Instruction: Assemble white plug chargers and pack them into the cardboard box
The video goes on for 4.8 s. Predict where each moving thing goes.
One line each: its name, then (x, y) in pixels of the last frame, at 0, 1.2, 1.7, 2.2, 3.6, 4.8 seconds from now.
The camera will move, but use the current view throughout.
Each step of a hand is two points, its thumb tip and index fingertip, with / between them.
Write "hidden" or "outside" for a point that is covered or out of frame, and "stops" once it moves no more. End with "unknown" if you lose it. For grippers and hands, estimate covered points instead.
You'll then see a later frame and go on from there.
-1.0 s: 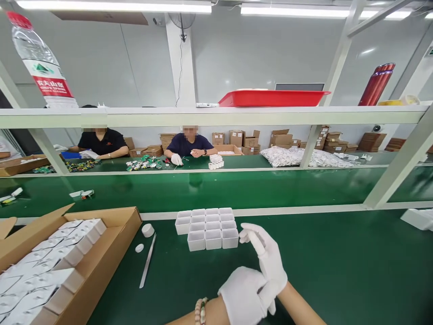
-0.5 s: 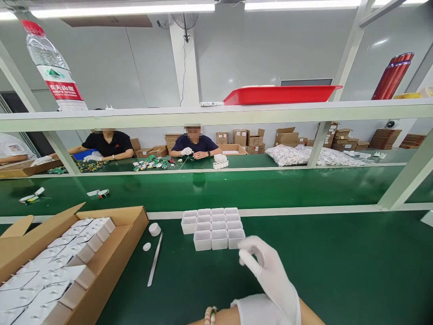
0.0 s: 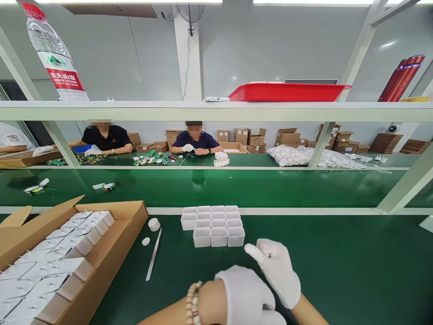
left hand: outside/(259, 324) (265, 276)/(269, 263) (261, 250)/(262, 246) (242, 223)/(259, 226) (267, 252)/(259, 225) (270, 268)/(257, 219)
right hand: (247, 244)/(268, 264) (246, 244)/(241, 225) (243, 242)/(231, 240) (232, 259)/(230, 255) (225, 308)/(225, 298) (245, 283)/(238, 275)

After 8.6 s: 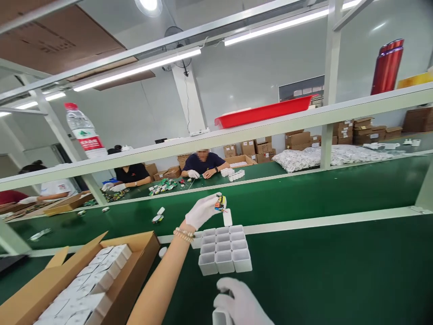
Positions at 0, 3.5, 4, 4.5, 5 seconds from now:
white plastic charger housing: (221, 318) hidden hidden (235, 320) (234, 317)
circuit board with wired white plug cover: hidden (190, 305) (190, 307) (188, 297) (203, 294)

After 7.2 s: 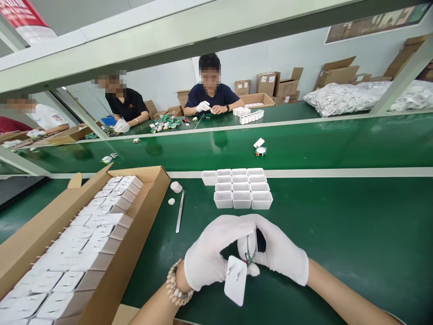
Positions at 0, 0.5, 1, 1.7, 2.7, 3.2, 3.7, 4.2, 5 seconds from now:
circuit board with wired white plug cover: (242, 268) (242, 268) (244, 268) (241, 265) (243, 266) (247, 265) (244, 272) (246, 264) (241, 243)
left hand: (257, 276)/(260, 230) (260, 276)/(261, 232) (264, 274)/(268, 234) (261, 276)/(262, 228) (265, 271)/(266, 238) (272, 276)/(271, 240) (266, 286)/(266, 233) (261, 277)/(267, 225) (273, 260)/(268, 225)
right hand: (243, 256)/(239, 224) (245, 253)/(241, 223) (246, 251)/(241, 226) (246, 257)/(242, 226) (250, 257)/(242, 228) (246, 254)/(241, 227) (257, 281)/(240, 219) (251, 255)/(239, 234) (248, 234)/(243, 222)

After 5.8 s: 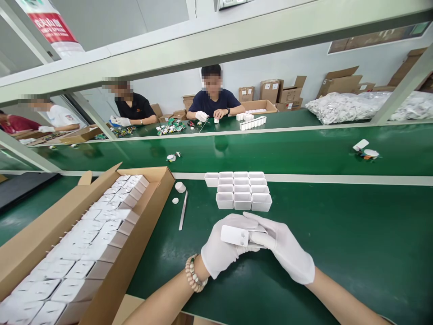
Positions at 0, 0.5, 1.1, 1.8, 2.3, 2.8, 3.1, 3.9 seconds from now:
white plastic charger housing: (256, 237) (254, 235) (252, 235) (249, 230) (255, 234) (259, 239) (259, 247) (252, 274)
circuit board with wired white plug cover: (242, 237) (239, 233) (242, 235) (238, 227) (271, 226) (261, 218) (258, 222) (255, 262)
left hand: (263, 251)/(257, 227) (260, 253)/(256, 227) (258, 243)/(258, 229) (254, 243)/(248, 221) (259, 249)/(256, 218) (241, 220)/(245, 213) (242, 222)/(250, 211) (245, 270)/(250, 265)
right hand: (249, 233)/(243, 212) (252, 245)/(240, 213) (259, 231)/(249, 229) (265, 223)/(254, 220) (249, 227)/(244, 210) (261, 214)/(235, 227) (260, 221)/(233, 242) (251, 311)/(224, 246)

